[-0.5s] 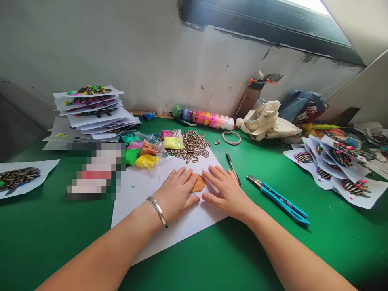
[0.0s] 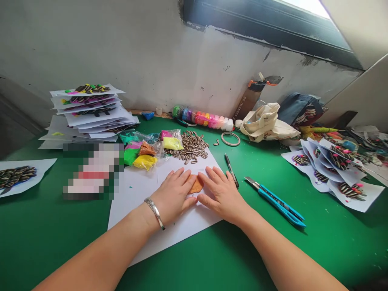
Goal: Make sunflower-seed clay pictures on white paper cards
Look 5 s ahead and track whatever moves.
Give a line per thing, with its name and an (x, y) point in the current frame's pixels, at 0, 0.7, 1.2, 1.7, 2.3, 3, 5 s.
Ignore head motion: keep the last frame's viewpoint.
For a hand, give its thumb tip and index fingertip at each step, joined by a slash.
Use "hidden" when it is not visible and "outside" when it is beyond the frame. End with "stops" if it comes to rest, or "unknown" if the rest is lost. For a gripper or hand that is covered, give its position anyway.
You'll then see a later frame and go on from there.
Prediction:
right hand: (198, 195)/(197, 174) (202, 204)/(198, 178) unknown

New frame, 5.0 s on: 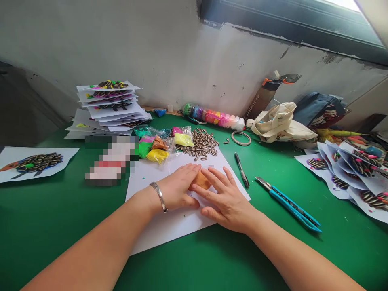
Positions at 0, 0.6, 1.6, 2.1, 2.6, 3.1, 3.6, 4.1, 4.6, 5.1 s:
orange clay oval: (201, 180) (194, 181) (192, 181) (193, 181) (194, 181) (199, 181) stops
striped sunflower seed: hidden hidden hidden (207, 155) (209, 186) (207, 189) (205, 189) (206, 185) (209, 185) (208, 182)
left hand: (199, 203)/(206, 175) (183, 180)/(191, 168) (181, 176)/(181, 184) (180, 175)/(180, 183) (185, 172)/(186, 178) (200, 205)/(208, 176) unknown
right hand: (201, 210)/(192, 188) (211, 190)/(204, 176) (207, 160)/(201, 162) (211, 159)/(206, 161) (216, 185)/(211, 185) (213, 187)/(208, 190) (210, 185)/(206, 189) (211, 184)/(207, 189) (212, 182)/(208, 186) (214, 179)/(209, 183)

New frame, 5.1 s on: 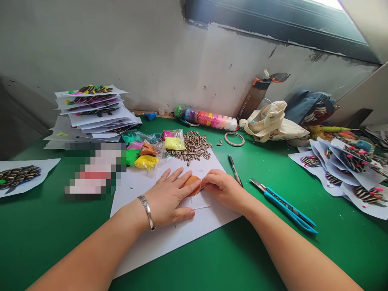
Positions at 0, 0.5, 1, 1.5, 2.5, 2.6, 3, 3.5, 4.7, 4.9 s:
striped sunflower seed: (201, 188) (203, 188) (204, 180) (201, 182) (199, 175) (198, 175) (198, 175) (198, 176) hidden hidden
right hand: (208, 185)/(203, 189) (209, 184)/(203, 189) (209, 180)/(206, 185) (206, 181)/(204, 186) (204, 176)/(201, 179) (204, 176)/(201, 179) (204, 175)/(200, 179) (205, 177)/(202, 180) (197, 170)/(201, 175) (198, 172)/(203, 176)

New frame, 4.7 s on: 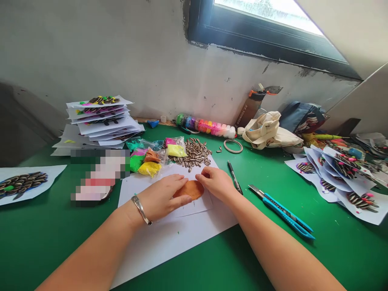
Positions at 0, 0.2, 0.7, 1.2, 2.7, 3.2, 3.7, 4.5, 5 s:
striped sunflower seed: hidden hidden hidden hidden (197, 178) (189, 180) (191, 180) (198, 179) hidden
left hand: (192, 196)/(189, 190) (187, 195)/(182, 198) (188, 196)/(180, 196) (187, 198)/(182, 195) (187, 202)/(186, 194) (187, 205)/(188, 193) stops
right hand: (199, 176)/(203, 181) (199, 178)/(204, 182) (198, 176)/(204, 184) (206, 176)/(203, 178) (202, 178)/(198, 184) (193, 179)/(191, 185) (196, 176)/(192, 183) (204, 178)/(201, 183) (204, 181)/(201, 186)

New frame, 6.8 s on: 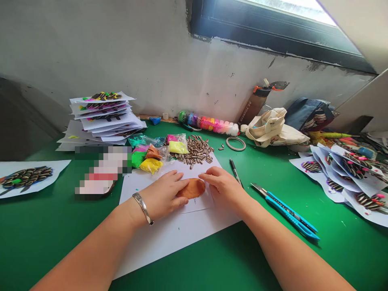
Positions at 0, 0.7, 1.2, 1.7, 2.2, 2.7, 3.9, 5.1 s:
right hand: (212, 182)/(198, 180) (210, 182)/(197, 184) (221, 199)/(200, 192) (220, 201)/(199, 194) (216, 202)/(198, 199) (218, 200)/(199, 195) (216, 196)/(202, 194) (217, 191)/(201, 185)

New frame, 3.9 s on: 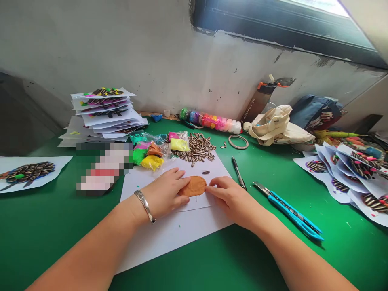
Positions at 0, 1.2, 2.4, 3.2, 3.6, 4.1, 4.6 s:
left hand: (188, 198)/(190, 190) (188, 198)/(190, 188) (188, 198)/(191, 188) (186, 200)/(185, 190) (187, 199)/(186, 191) (185, 197)/(181, 194) (181, 191)/(182, 191)
right hand: (218, 194)/(203, 192) (218, 189)/(202, 183) (212, 186)/(195, 177) (214, 187)/(195, 176) (209, 187)/(192, 178) (207, 186)/(192, 179) (213, 190)/(193, 181)

